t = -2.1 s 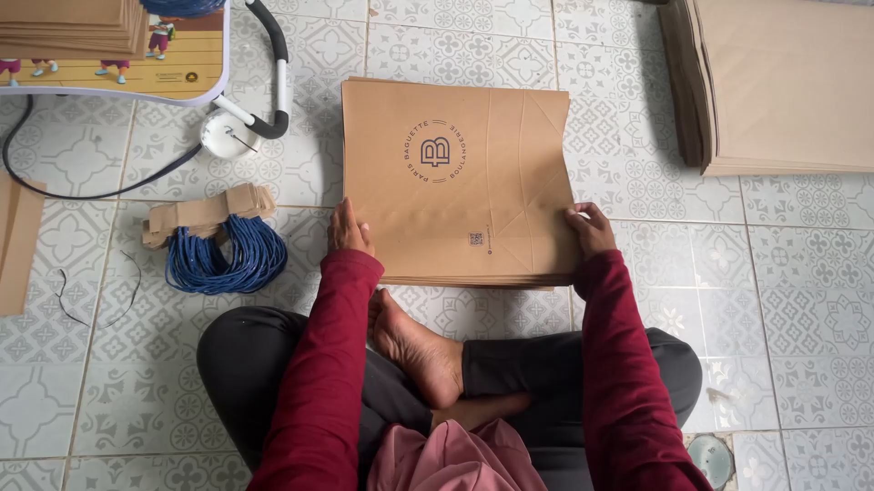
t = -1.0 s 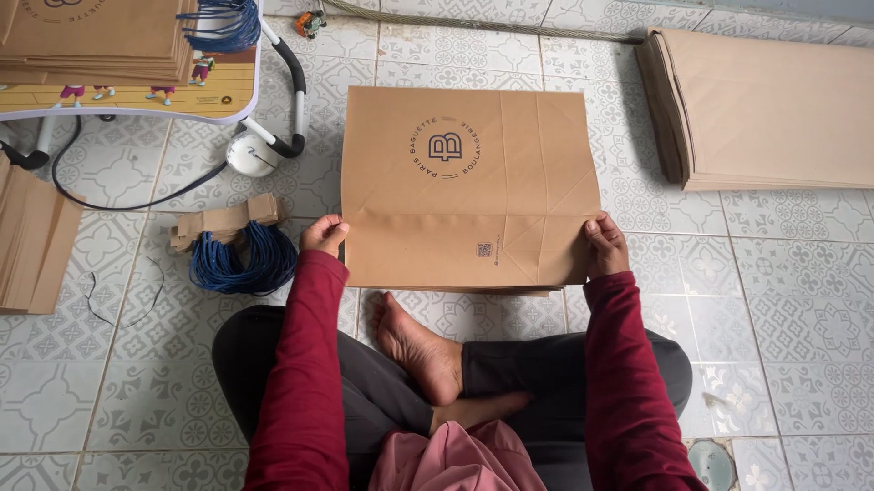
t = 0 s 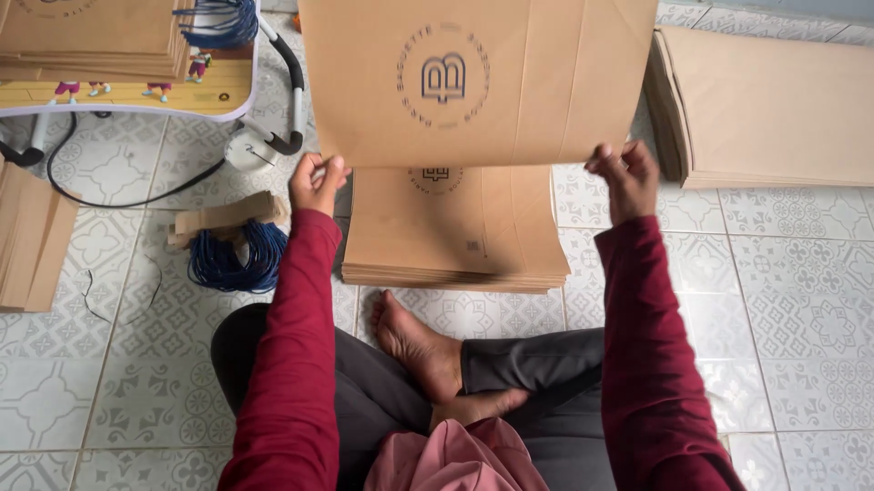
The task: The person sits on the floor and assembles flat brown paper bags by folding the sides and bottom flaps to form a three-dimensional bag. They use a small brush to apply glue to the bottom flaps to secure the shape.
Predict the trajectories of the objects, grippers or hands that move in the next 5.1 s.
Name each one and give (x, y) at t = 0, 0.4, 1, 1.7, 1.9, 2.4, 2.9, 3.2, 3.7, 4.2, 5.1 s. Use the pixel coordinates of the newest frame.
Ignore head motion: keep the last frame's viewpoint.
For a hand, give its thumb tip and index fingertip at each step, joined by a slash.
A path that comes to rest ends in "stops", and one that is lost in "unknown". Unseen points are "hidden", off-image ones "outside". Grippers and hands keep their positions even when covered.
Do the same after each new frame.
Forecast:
brown paper bag with logo: (475, 75) (467, 176) (462, 185) (456, 190) (456, 193) (455, 201) (453, 196) (457, 198) (459, 225) (453, 225) (451, 223)
left hand: (340, 159)/(331, 164) (358, 228)/(342, 233) (363, 245)/(347, 249) (414, 265)/(404, 240) (412, 273)/(402, 246) (370, 269)/(355, 241) (374, 265)/(355, 238) (375, 262)/(357, 238) (454, 273)/(443, 237) (444, 277)/(438, 248) (452, 273)/(435, 246)
right hand: (603, 144)/(610, 151) (560, 230)/(575, 229) (445, 266)/(437, 236) (421, 264)/(424, 238) (423, 274)/(427, 245) (522, 268)/(539, 245) (477, 268)/(476, 245) (453, 278)/(450, 264) (455, 304)/(452, 297) (423, 220)/(424, 190) (416, 172)/(427, 145)

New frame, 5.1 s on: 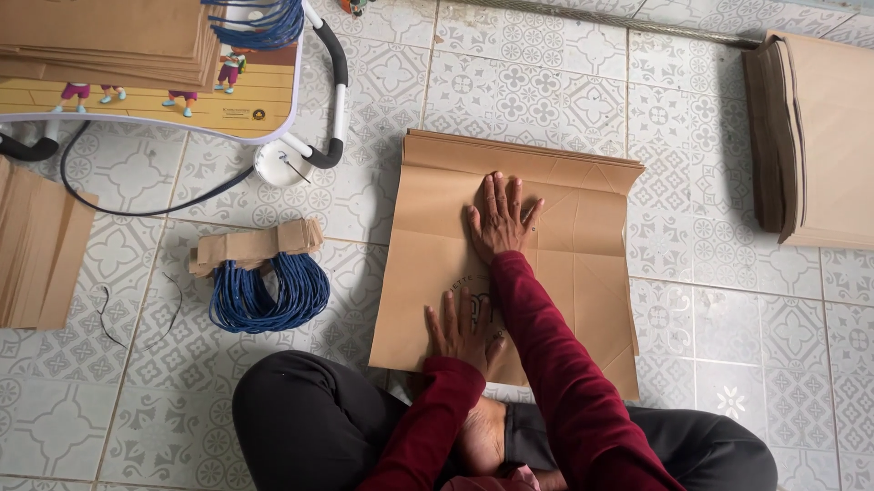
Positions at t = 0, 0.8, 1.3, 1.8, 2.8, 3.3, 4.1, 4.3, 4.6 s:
brown paper bag with logo: (508, 276) (517, 278) (509, 273) (505, 273) (508, 273) (509, 271) (500, 273) (499, 272) (508, 295)
right hand: (472, 208)/(488, 177) (409, 196)/(410, 168) (483, 198)/(490, 171) (572, 205)/(584, 184) (492, 199)/(506, 173) (448, 199)/(447, 170) (536, 215)/(544, 181) (533, 206)/(545, 181) (545, 217)/(542, 214)

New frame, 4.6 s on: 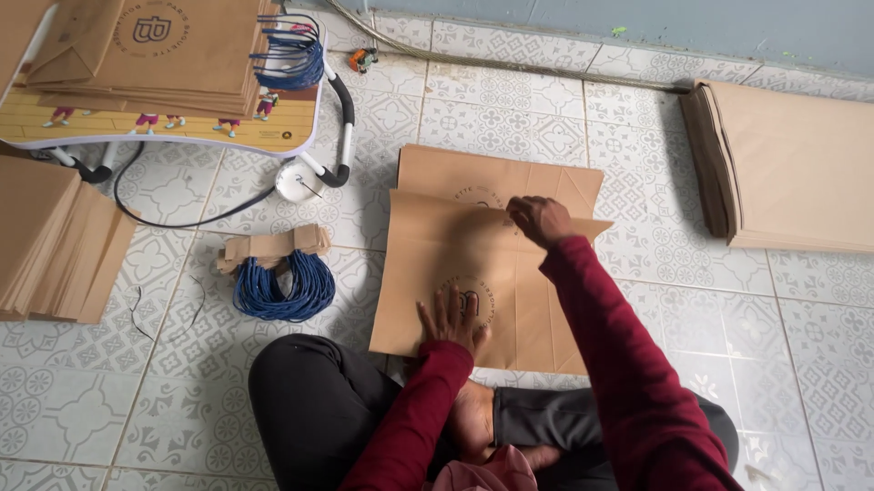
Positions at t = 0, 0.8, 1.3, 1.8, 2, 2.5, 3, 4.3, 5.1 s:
brown paper bag with logo: (489, 284) (504, 309) (578, 247) (493, 298) (494, 320) (479, 314) (473, 314) (506, 302) (523, 309)
left hand: (486, 328)/(474, 297) (491, 321)/(480, 295) (446, 336)/(433, 283) (392, 292)/(404, 287) (399, 317)/(405, 304) (408, 316)/(400, 286) (405, 353)/(404, 312) (438, 301)/(428, 314) (441, 306)/(440, 281)
right hand: (516, 216)/(513, 214) (540, 312)/(534, 313) (810, 286)/(823, 268) (613, 308)/(614, 296) (592, 321)/(576, 302) (627, 324)/(584, 321) (559, 351)/(567, 332) (591, 321)/(591, 317) (598, 305)/(606, 302)

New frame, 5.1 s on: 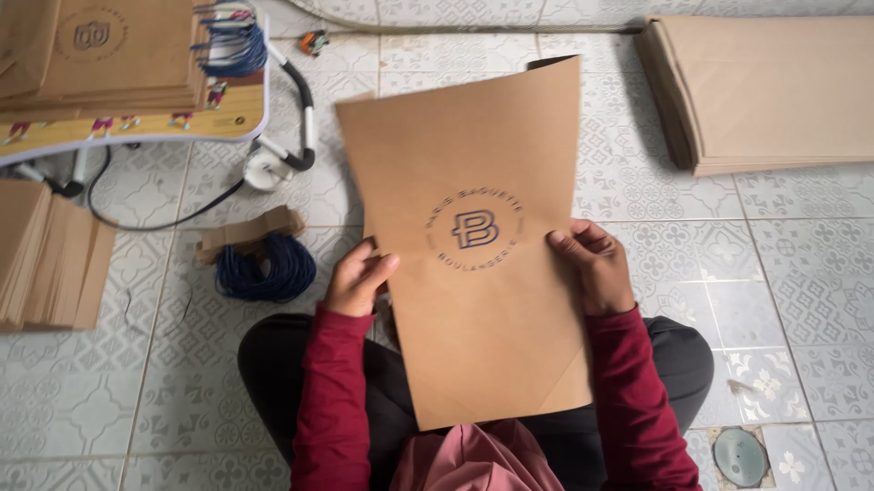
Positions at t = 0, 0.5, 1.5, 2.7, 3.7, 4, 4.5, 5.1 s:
brown paper bag with logo: (478, 248) (493, 244) (467, 210) stops
left hand: (398, 255)/(396, 233) (412, 243)/(416, 244) (409, 219)/(406, 217) (411, 236)/(399, 201) (412, 234)/(408, 193) (412, 234)/(407, 196) (417, 223)/(414, 205) (419, 228)/(413, 200)
right hand: (549, 235)/(556, 231) (552, 228)/(555, 233) (426, 196)/(414, 163) (422, 141)/(412, 120) (407, 128)/(411, 127) (408, 132)/(411, 129) (409, 190)/(394, 186) (405, 169)/(390, 144)

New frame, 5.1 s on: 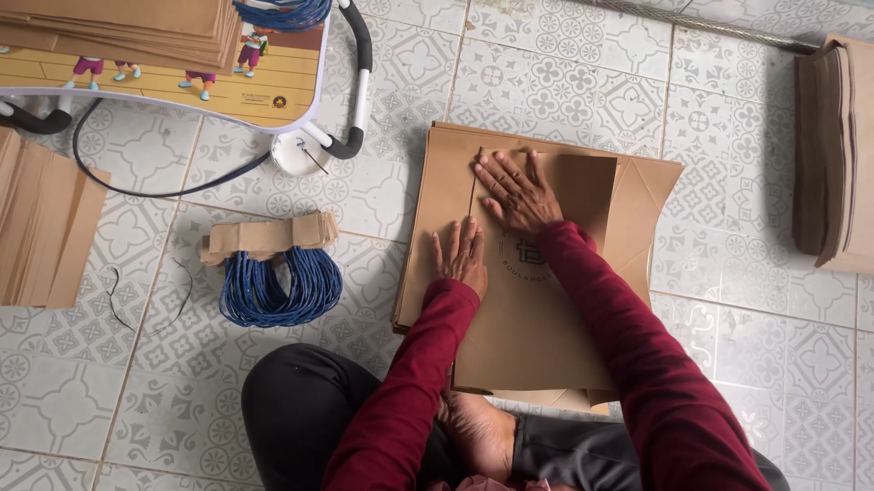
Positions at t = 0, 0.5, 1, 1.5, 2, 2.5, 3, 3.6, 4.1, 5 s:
left hand: (479, 265)/(479, 229) (482, 262)/(480, 229) (484, 260)/(477, 229) (476, 250)/(473, 226) (501, 215)/(496, 181) (494, 218)/(487, 182) (492, 214)/(473, 178) (489, 212)/(475, 178) (489, 211)/(486, 177) (489, 209)/(485, 180)
right hand: (483, 198)/(472, 165) (483, 227)/(479, 187) (502, 226)/(508, 188) (537, 220)/(559, 187) (535, 222)/(548, 188) (495, 187)/(491, 153) (484, 149)/(486, 149) (495, 151)/(494, 146) (490, 147)/(492, 143) (488, 188)/(478, 155)

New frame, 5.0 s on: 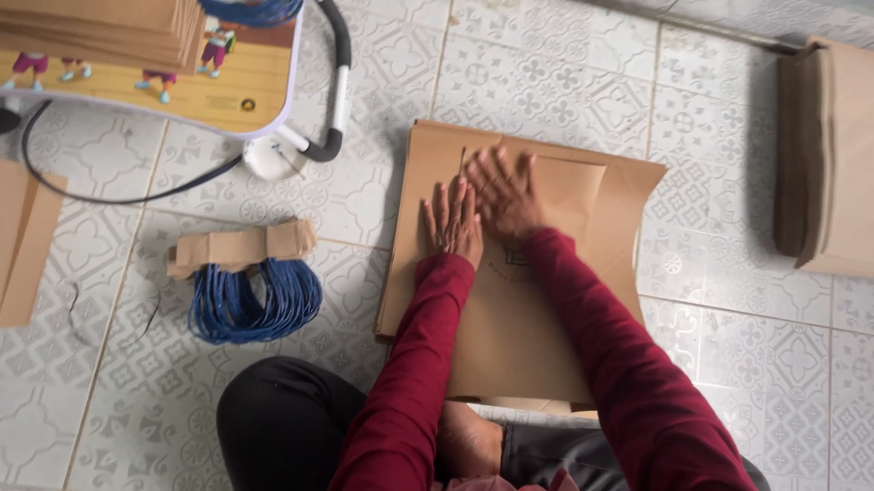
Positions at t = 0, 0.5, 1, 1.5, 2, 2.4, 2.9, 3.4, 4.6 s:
brown paper bag with logo: (527, 276) (525, 269) (520, 272) (521, 275) (522, 275) (523, 268) (512, 221) stops
left hand: (476, 216)/(471, 186) (453, 260)/(463, 229) (440, 287)/(454, 257) (454, 281)/(456, 254) (463, 296)/(467, 260) (489, 294)/(474, 258) (488, 281)/(474, 247) (494, 278)/(478, 241) (480, 329)/(463, 291)
right hand: (475, 195)/(464, 162) (470, 293)/(468, 254) (448, 305)/(457, 265) (468, 389)/(460, 355) (445, 396)/(447, 363) (484, 390)/(504, 368) (520, 289)/(525, 253) (526, 338)/(535, 298) (449, 279)/(444, 247)

